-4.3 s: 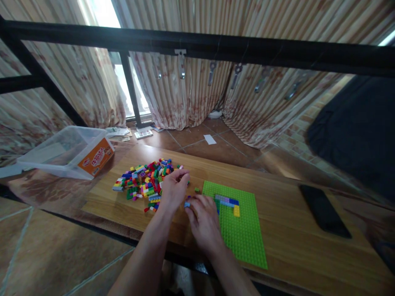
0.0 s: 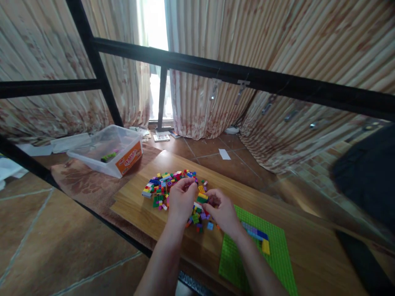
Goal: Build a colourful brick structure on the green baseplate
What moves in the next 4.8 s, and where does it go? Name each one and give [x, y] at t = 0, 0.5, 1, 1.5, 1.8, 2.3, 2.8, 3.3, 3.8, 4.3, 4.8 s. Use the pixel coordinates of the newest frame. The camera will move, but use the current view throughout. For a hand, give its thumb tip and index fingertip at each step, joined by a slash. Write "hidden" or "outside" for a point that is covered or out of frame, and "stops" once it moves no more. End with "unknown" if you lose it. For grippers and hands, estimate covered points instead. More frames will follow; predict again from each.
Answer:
dark blue brick: hidden hidden [215, 206] [221, 210] [220, 213] [222, 214] [226, 211] [239, 220] [234, 220] [230, 220] [226, 221]
small yellow brick: [203, 197] [224, 203] [219, 209] hidden hidden hidden hidden hidden hidden hidden hidden
orange and light blue brick piece: hidden hidden [215, 199] [220, 202] [221, 206] [223, 208] [216, 204] [224, 212] [224, 211] hidden hidden
left hand: [198, 184]/[198, 182] [226, 207]/[232, 210] [216, 201]/[220, 203] [226, 200]/[224, 203] [226, 202]/[225, 208] [229, 204]/[229, 207] [221, 195]/[221, 199] [236, 205]/[237, 208] [229, 201]/[231, 201] [202, 193]/[206, 190] [191, 199]/[201, 186]
right hand: [204, 204]/[204, 198] [225, 210]/[223, 203] [223, 211]/[219, 208] [219, 215]/[220, 199] [218, 216]/[218, 203] [218, 217]/[218, 205] [231, 209]/[225, 204] [228, 208]/[222, 204] [232, 208]/[224, 203] [209, 212]/[206, 203] [217, 214]/[216, 203]

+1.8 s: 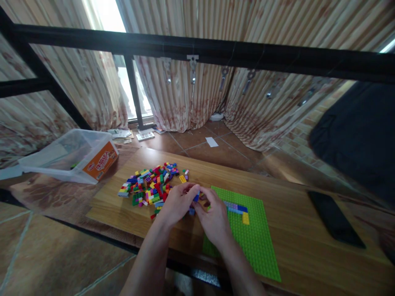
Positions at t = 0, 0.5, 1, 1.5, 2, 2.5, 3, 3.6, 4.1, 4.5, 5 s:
dark blue brick: [196, 198] [198, 199] [202, 195] [213, 201] [210, 202] [207, 203] [205, 204] [208, 199] [255, 216] [253, 231] [249, 229]
left hand: [200, 187]/[202, 192] [202, 188]/[205, 190] [194, 181]/[197, 185] [206, 187]/[210, 190] [202, 185]/[207, 184] [180, 183]/[184, 180] [170, 191]/[179, 177] [194, 186]/[198, 182] [220, 196]/[226, 196] [239, 217]/[246, 213] [243, 224]/[250, 216]
right hand: [195, 202]/[195, 189] [195, 202]/[195, 191] [206, 192]/[202, 188] [202, 192]/[199, 189] [207, 191]/[202, 188] [189, 199]/[186, 192] [196, 200]/[195, 189] [205, 201]/[207, 192] [250, 221]/[252, 216] [245, 233]/[253, 233] [251, 235]/[250, 233]

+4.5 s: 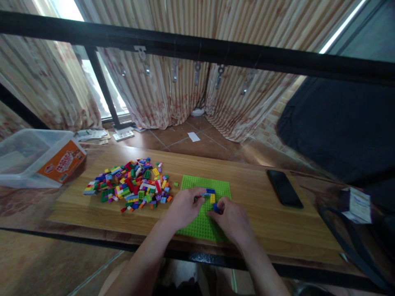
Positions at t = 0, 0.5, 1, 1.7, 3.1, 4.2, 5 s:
left hand: [203, 199]/[210, 195] [208, 204]/[215, 197] [207, 203]/[213, 196] [207, 205]/[213, 196] [208, 205]/[212, 195] [214, 210]/[212, 199] [178, 179]/[181, 179]
right hand: [211, 213]/[218, 211] [216, 213]/[216, 212] [217, 207]/[214, 210] [215, 205]/[214, 208] [224, 196]/[221, 206] [223, 196]/[222, 206] [209, 206]/[209, 203]

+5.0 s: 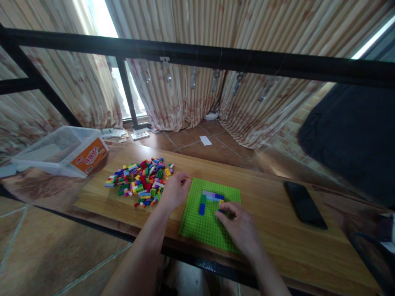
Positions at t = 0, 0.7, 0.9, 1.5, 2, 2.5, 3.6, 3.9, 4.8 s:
small light blue brick: [173, 199] [173, 199] [173, 199] [173, 199] [187, 197] [204, 195] [212, 205] [205, 202] [177, 207]
left hand: [189, 181]/[191, 181] [177, 177]/[179, 175] [173, 179]/[178, 175] [167, 191]/[180, 184] [174, 191]/[181, 191] [204, 198]/[207, 195] [212, 204]/[213, 205] [195, 197]/[197, 198] [169, 192]/[168, 197]
right hand: [219, 212]/[218, 209] [237, 198]/[234, 201] [241, 196]/[239, 199] [237, 195]/[235, 197] [236, 195]/[234, 197] [220, 204]/[218, 200] [210, 208]/[210, 203] [206, 206]/[206, 201] [179, 210]/[177, 208]

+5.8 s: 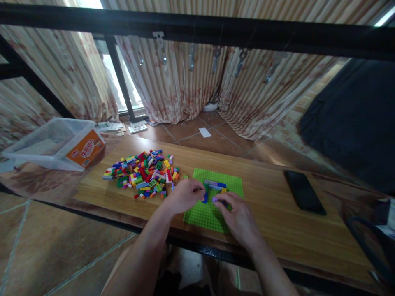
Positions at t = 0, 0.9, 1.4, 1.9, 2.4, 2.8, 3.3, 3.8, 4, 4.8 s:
left hand: [204, 194]/[205, 201] [209, 198]/[203, 198] [208, 198]/[202, 197] [207, 199]/[202, 195] [208, 197]/[201, 197] [203, 189]/[202, 198] [210, 198]/[202, 196] [210, 202]/[202, 196] [207, 203]/[202, 197] [195, 179]/[197, 179]
right hand: [216, 202]/[212, 201] [209, 201]/[207, 200] [209, 202]/[206, 200] [210, 202]/[206, 201] [239, 196]/[234, 194] [229, 200]/[227, 204] [221, 204]/[226, 205] [222, 206]/[226, 205] [224, 207]/[226, 204] [239, 194]/[236, 193]

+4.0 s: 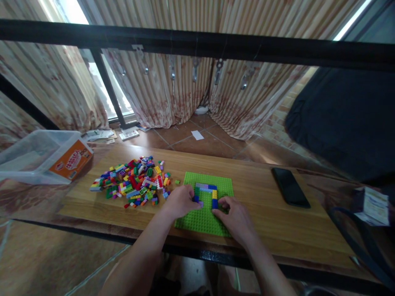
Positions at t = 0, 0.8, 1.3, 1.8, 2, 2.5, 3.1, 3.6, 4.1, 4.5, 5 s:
left hand: [199, 207]/[194, 201] [185, 183]/[187, 184] [166, 165]/[165, 172] [155, 163]/[156, 168] [153, 163]/[154, 169] [143, 163]/[145, 167] [128, 162]/[129, 166] [135, 162]/[135, 165] [95, 168]/[97, 169] [94, 166]/[98, 167] [108, 164]/[111, 165]
right hand: [215, 210]/[218, 206] [229, 195]/[227, 194] [233, 185]/[232, 185] [197, 193]/[194, 192] [178, 203]/[175, 201] [169, 203]/[167, 198] [145, 202]/[150, 196] [155, 200]/[155, 195] [161, 195]/[160, 191] [152, 174]/[145, 174] [151, 167]/[147, 162]

